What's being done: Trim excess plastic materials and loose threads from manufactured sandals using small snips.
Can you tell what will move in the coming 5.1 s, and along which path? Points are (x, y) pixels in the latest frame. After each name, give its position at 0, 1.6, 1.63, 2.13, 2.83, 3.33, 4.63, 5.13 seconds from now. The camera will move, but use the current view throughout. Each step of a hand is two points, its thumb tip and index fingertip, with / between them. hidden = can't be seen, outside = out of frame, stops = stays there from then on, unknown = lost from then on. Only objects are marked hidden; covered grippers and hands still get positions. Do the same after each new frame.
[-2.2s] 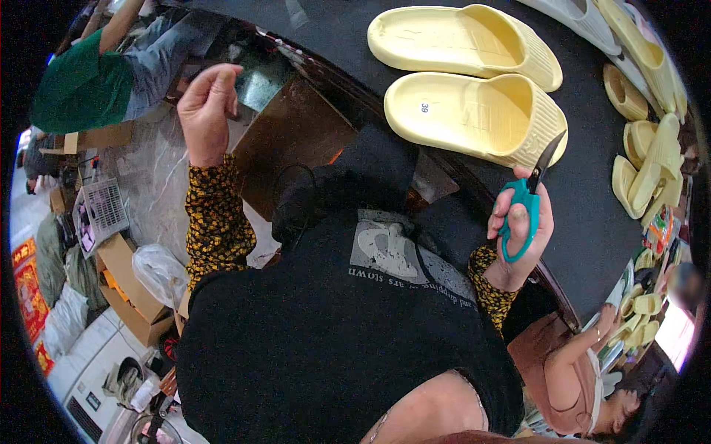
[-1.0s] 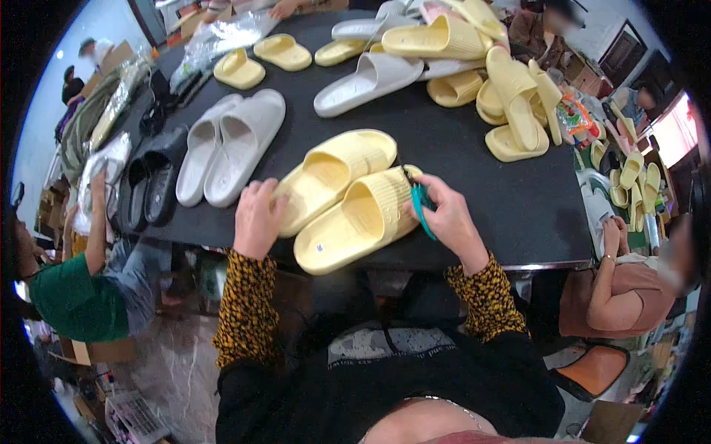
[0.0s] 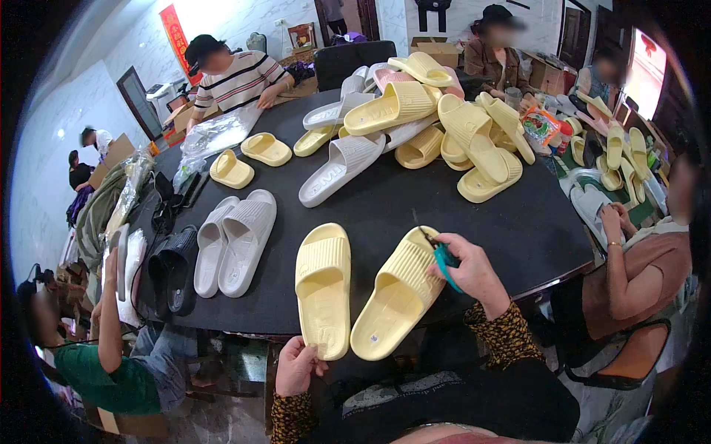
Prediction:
teal-handled snips: (442, 255) (437, 297) (438, 296) (477, 268) (573, 220) (482, 223) (395, 221) (394, 225)
yellow ribbed sandal: (323, 289) (305, 242) (304, 242) (346, 247) (491, 207) (474, 213) stops
yellow ribbed sandal: (400, 293) (388, 275) (387, 275) (430, 262) (539, 207) (532, 210) stops
light gray ribbed sandal: (212, 246) (212, 246) (212, 246) (212, 246) (212, 246) (212, 246) (274, 209) (275, 207)
light gray ribbed sandal: (247, 242) (247, 242) (247, 242) (247, 242) (247, 242) (247, 242) (303, 241) (303, 244)
left hand: (314, 345)/(318, 343) (393, 310)/(385, 294) (394, 311)/(383, 293) (405, 313)/(397, 299) (360, 304)/(354, 303) (327, 294)/(320, 289) (267, 228)/(254, 216) (267, 224)/(259, 215)
right hand: (429, 268)/(437, 239) (424, 306)/(428, 284) (425, 305)/(428, 284) (471, 273)/(470, 256) (568, 212)/(577, 205) (474, 231)/(478, 199) (390, 233)/(389, 212) (387, 235)/(387, 216)

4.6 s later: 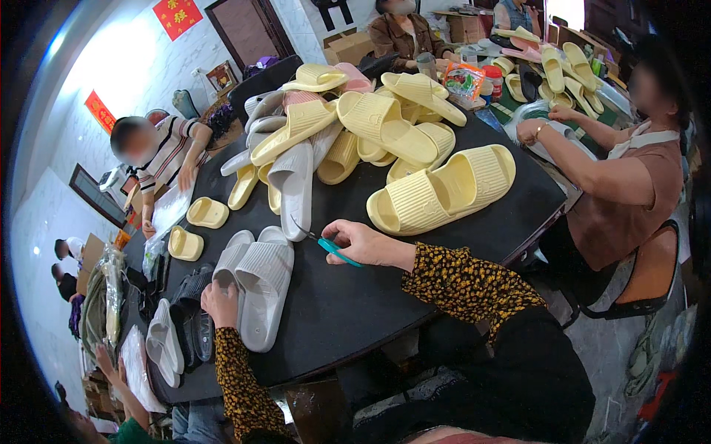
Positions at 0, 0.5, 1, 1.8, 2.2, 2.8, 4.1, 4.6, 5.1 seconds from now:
teal-handled snips: (330, 245) (329, 251) (332, 250) (329, 268) (330, 269) (329, 267) (328, 246) (328, 240) (334, 224)
light gray ribbed sandal: (229, 269) (228, 267) (230, 268) (217, 287) (221, 285) (233, 280) (252, 266) (252, 269) (276, 275)
light gray ribbed sandal: (264, 289) (265, 292) (268, 287) (276, 297) (282, 293) (292, 296) (316, 301) (316, 301) (326, 297)
left hand: (231, 287)/(217, 281) (229, 284)/(220, 279) (244, 279)/(239, 283) (240, 315)/(235, 306) (244, 314)/(240, 302) (252, 316)/(250, 303) (275, 316)/(275, 303) (271, 319)/(271, 305) (284, 301)/(282, 290)
right hand: (327, 261)/(323, 238) (323, 265)/(321, 243) (327, 266)/(321, 238) (331, 287)/(321, 258) (331, 287)/(321, 260) (332, 282)/(323, 259) (327, 262)/(322, 234) (326, 256)/(319, 229) (327, 240)/(328, 213)

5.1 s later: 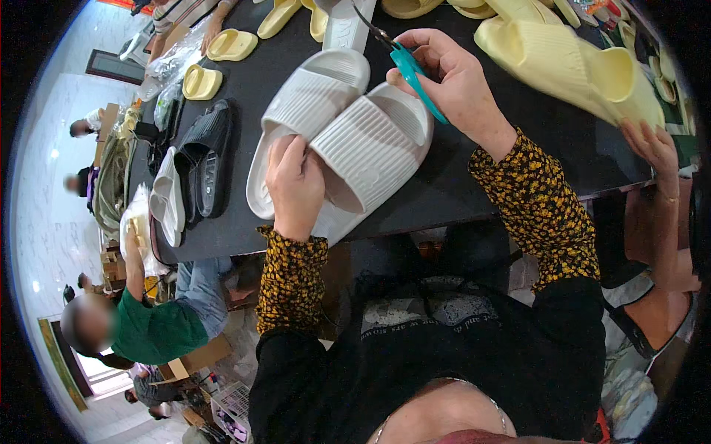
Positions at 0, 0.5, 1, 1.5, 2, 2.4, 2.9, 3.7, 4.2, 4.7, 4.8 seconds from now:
teal-handled snips: (404, 61) (403, 69) (403, 77) (400, 88) (396, 89) (395, 82) (393, 88) (389, 103) stops
light gray ribbed sandal: (364, 155) (368, 169) stops
left hand: (308, 152)/(307, 138) (292, 172)/(292, 159) (294, 176)/(303, 170) (307, 175)/(309, 163) (299, 169)/(303, 164) (304, 167)/(308, 163) (309, 172)/(314, 165) (310, 174)/(316, 166) (326, 185)/(328, 172) (328, 183)/(336, 182) (318, 180)/(326, 181)
right hand: (389, 80)/(397, 45) (390, 85)/(390, 53) (394, 92)/(394, 59) (396, 92)/(391, 67) (388, 102)/(392, 72) (391, 93)/(394, 64) (389, 100)/(390, 71) (393, 115)/(385, 84) (391, 120)/(385, 87) stops

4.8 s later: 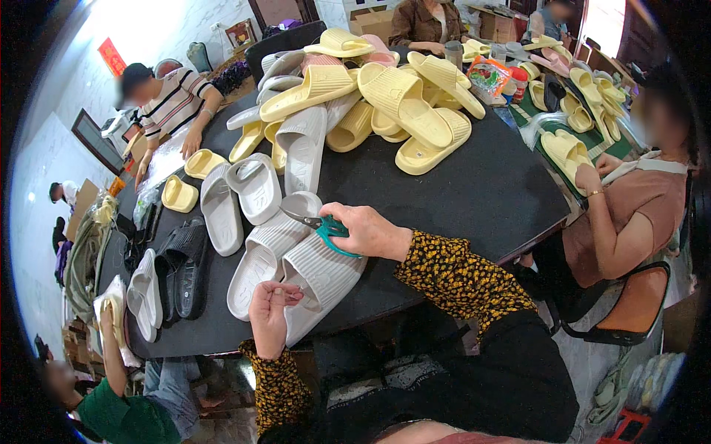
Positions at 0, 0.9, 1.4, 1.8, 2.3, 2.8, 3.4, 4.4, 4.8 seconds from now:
teal-handled snips: (329, 228) (330, 228) (330, 224) (334, 223) (336, 215) (384, 261) (403, 271) (392, 275) (409, 270)
light gray ribbed sandal: (268, 251) (268, 251) (268, 251) (268, 251) (268, 251) (268, 251) (287, 250) (302, 273) (318, 273)
light gray ribbed sandal: (322, 277) (322, 277) (322, 277) (322, 277) (322, 277) (322, 277) (342, 288) (366, 310) (383, 316)
left hand: (280, 287)/(286, 288) (263, 296)/(272, 297) (271, 294)/(280, 295) (275, 298)/(283, 284) (274, 294)/(276, 275) (268, 290)/(262, 271) (299, 277)/(293, 278) (323, 320)/(320, 316) (336, 322)/(335, 316)
right hand: (330, 240)/(324, 213) (333, 240)/(326, 215) (332, 234)/(324, 209) (334, 233)/(329, 211) (332, 227)/(329, 202) (376, 274)/(380, 244) (397, 286)/(402, 251) (396, 285)/(389, 255) (402, 280)/(403, 244)

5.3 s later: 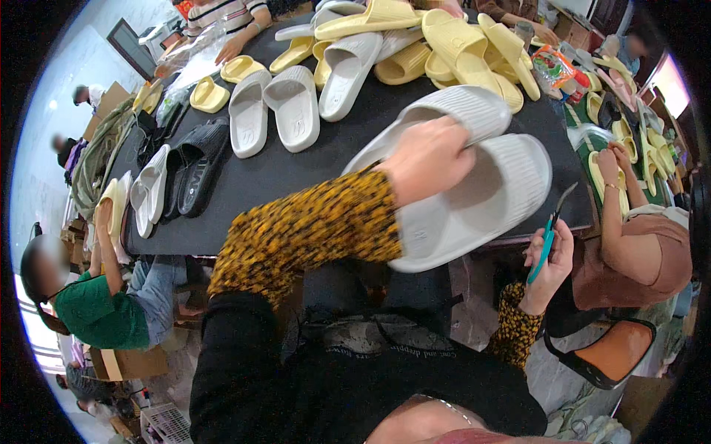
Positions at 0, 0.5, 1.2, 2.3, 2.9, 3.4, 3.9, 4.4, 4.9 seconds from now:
teal-handled snips: (547, 239) (537, 240) (442, 214) (437, 217) (443, 215) (414, 199) (371, 173) (367, 181) (407, 211)
light gray ribbed sandal: (439, 117) (497, 137) stops
light gray ribbed sandal: (472, 202) (532, 187) stops
light gray ribbed sandal: (250, 113) (250, 113) (249, 101) (341, 158) stops
light gray ribbed sandal: (293, 108) (293, 108) (294, 114) (335, 222) stops
left hand: (468, 154)/(453, 151) (420, 98)/(416, 88) (275, 115)/(264, 112) (299, 158)/(293, 161) (289, 193)/(284, 194) (283, 187)/(289, 171) (290, 193)/(287, 174) (288, 196)/(286, 179) (182, 246)/(178, 231)
right hand: (534, 240)/(553, 219) (527, 239)/(544, 224) (430, 220)/(445, 194) (424, 223)/(440, 196) (428, 221)/(445, 191) (409, 213)/(412, 173) (385, 185)/(368, 152) (378, 192)/(367, 163) (400, 215)/(402, 186)

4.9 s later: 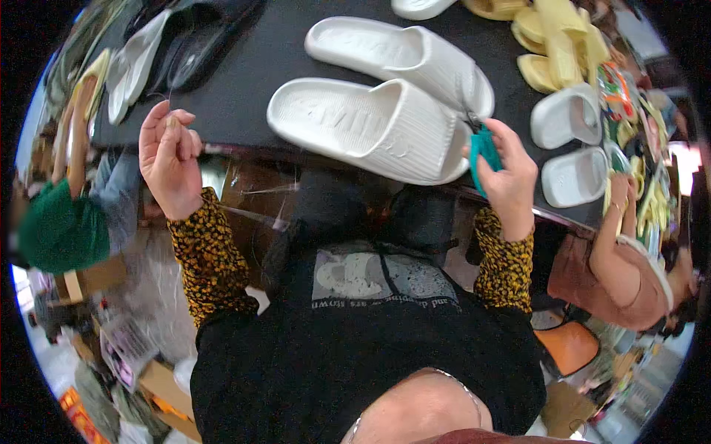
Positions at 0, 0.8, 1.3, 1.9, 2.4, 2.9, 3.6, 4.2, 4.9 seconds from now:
teal-handled snips: (481, 148) (503, 159) (484, 152) (488, 173) (453, 192) (448, 192) (473, 171) (471, 165) (495, 166)
light gray ribbed sandal: (402, 60) (402, 60) (403, 61) (348, 27) (322, 22) (331, 35) (353, 67) (362, 83) (375, 84)
light gray ribbed sandal: (372, 128) (372, 128) (383, 134) (371, 112) (368, 111) (372, 127) (372, 161) (370, 173) (379, 174)
left hand: (169, 123)/(168, 101) (197, 199)/(191, 188) (359, 91)/(383, 61) (349, 84)/(347, 64) (338, 102)/(326, 70) (338, 116)/(333, 83) (340, 144)/(355, 117) (352, 159)/(368, 136) (359, 151)/(378, 134)
right hand: (472, 149)/(486, 121) (492, 157)/(511, 133) (471, 153)/(497, 129) (468, 180)/(490, 151) (443, 208)/(457, 171) (438, 207)/(449, 171) (462, 187)/(481, 149) (464, 179)/(480, 139) (477, 168)/(501, 139)

